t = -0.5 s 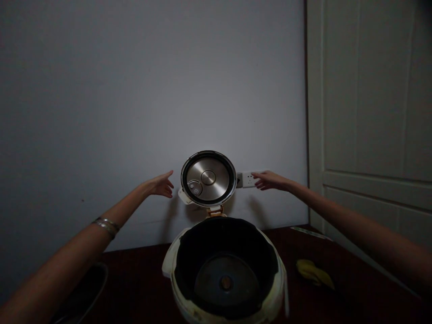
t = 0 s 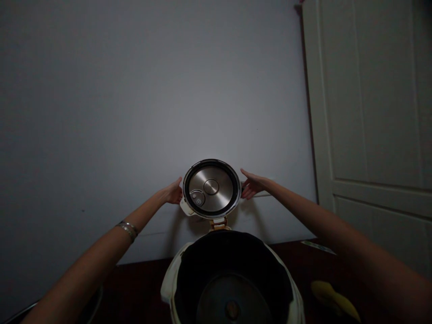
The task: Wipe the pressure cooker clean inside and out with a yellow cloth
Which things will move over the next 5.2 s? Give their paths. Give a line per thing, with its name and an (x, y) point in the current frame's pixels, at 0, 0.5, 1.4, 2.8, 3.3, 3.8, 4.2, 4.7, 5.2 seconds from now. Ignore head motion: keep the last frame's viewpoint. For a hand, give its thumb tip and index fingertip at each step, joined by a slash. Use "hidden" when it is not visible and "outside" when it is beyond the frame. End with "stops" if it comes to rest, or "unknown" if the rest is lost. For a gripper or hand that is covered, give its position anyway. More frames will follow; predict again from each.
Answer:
white and brown pressure cooker with hinged lid: (229, 268) (230, 265) (231, 263) (230, 284) (234, 298) (237, 314) (239, 322) outside outside
left hand: (186, 176)/(191, 192) (189, 174)/(194, 189) (187, 175)/(195, 198) (179, 204)/(190, 198) (175, 271)/(182, 218) (175, 294)/(183, 226) (176, 304)/(184, 228) unknown
right hand: (241, 170)/(240, 189) (236, 168)/(237, 192) (234, 169)/(236, 194) (263, 193)/(252, 202) (284, 242)/(257, 216) (292, 273)/(259, 227) (297, 281)/(260, 230) (296, 284)/(259, 230) (292, 279)/(261, 232)

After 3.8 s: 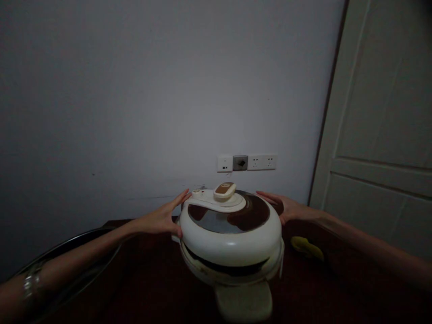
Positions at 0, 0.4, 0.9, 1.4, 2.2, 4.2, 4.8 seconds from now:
white and brown pressure cooker with hinged lid: (231, 250) (232, 255) (232, 257) (232, 257) (230, 260) (224, 231) (222, 232)
right hand: (279, 226)/(256, 193) (282, 231)/(257, 195) (281, 233)/(255, 195) (279, 230)/(257, 196) (307, 230)/(299, 229) unknown

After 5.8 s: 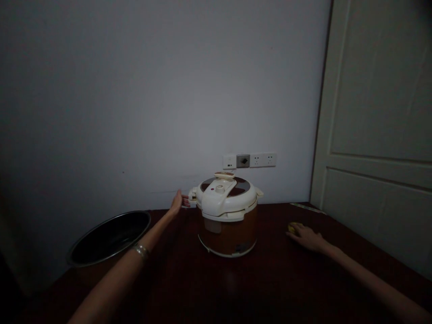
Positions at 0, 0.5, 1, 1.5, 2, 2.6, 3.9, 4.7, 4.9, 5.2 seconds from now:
yellow cloth: (294, 229) (294, 230) (285, 225) (272, 194) (261, 188) (262, 190) (230, 224) (232, 236) (197, 208) (178, 189)
left hand: (180, 190)/(188, 198) (172, 198)/(179, 197) (184, 190)/(188, 193) (210, 202)/(207, 196) (214, 207)/(208, 192) (215, 206)/(207, 192) (200, 196)/(203, 192) (231, 240)/(234, 217) (193, 202)/(193, 196) (181, 185)/(178, 183)
right hand: (287, 230)/(288, 226) (293, 234)/(293, 229) (285, 220)/(284, 222) (274, 186)/(272, 187) (258, 180)/(256, 181) (261, 185)/(260, 186) (239, 234)/(229, 224) (230, 232)/(229, 213) (254, 206)/(252, 193) (289, 188)/(289, 188)

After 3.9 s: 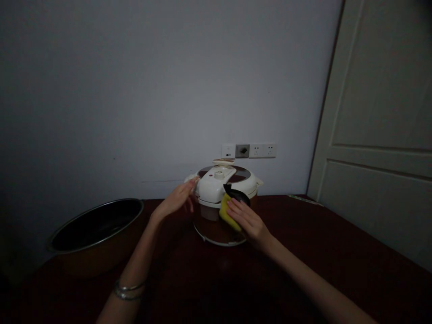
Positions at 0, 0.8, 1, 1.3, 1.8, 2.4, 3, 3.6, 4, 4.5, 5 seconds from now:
yellow cloth: (231, 206) (229, 213) (189, 187) (171, 173) (182, 182) (191, 192) (214, 209) (241, 207) (278, 217) (258, 215) (248, 205)
left hand: (196, 181)/(200, 179) (231, 224)/(234, 201) (189, 185)/(188, 180) (177, 172)/(172, 169) (186, 175)/(187, 179) (194, 194)/(193, 188) (216, 224)/(217, 208) (247, 219)/(251, 203) (278, 226)/(277, 208) (254, 211)/(257, 206) (207, 187)/(195, 182)
right hand: (237, 221)/(228, 210) (229, 217)/(229, 196) (256, 190)/(254, 177) (291, 176)/(291, 176) (292, 211)/(290, 211) (289, 211)/(286, 211) (287, 211)/(284, 212) (284, 211)/(282, 212) (287, 190)/(284, 190) (254, 225)/(251, 210) (250, 208)/(241, 196)

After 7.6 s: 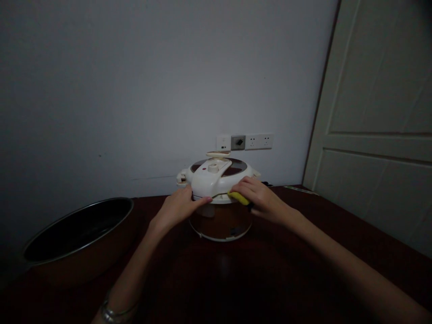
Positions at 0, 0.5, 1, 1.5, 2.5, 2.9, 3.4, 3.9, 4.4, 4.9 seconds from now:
yellow cloth: (240, 198) (234, 196) (221, 200) (228, 202) (252, 203) (261, 193) (248, 203) (222, 219) (228, 219) (142, 164)
left hand: (208, 198)/(202, 188) (209, 198)/(202, 187) (209, 198)/(204, 189) (209, 198)/(204, 187) (210, 199)/(202, 188) (209, 198)/(201, 190) (209, 199)/(202, 186) (208, 199)/(202, 189) (227, 243)/(228, 212) (148, 165)/(145, 157)
right hand: (246, 202)/(231, 195) (245, 201)/(228, 194) (235, 204)/(217, 199) (239, 206)/(220, 200) (254, 213)/(242, 206) (254, 191)/(255, 188) (247, 205)/(240, 196) (230, 223)/(215, 211) (226, 210)/(232, 199) (276, 176)/(274, 178)

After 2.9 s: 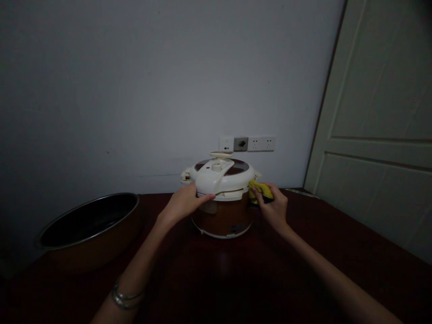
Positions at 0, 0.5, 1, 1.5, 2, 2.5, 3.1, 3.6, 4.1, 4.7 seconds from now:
yellow cloth: (261, 192) (249, 201) (224, 214) (230, 212) (150, 160) (186, 163) (175, 180) (188, 194) (191, 188) (205, 184)
left hand: (212, 195)/(204, 187) (212, 195)/(205, 184) (211, 196)/(205, 187) (229, 232)/(231, 206) (155, 161)/(152, 154) (187, 170)/(191, 166) (180, 183)/(181, 180) (190, 204)/(193, 192) (194, 197)/(192, 180) (205, 198)/(215, 176)
right hand: (255, 189)/(256, 187) (248, 202)/(241, 193) (231, 218)/(217, 206) (229, 204)/(234, 195) (277, 177)/(275, 178) (273, 203)/(271, 204) (272, 204)/(270, 205) stops

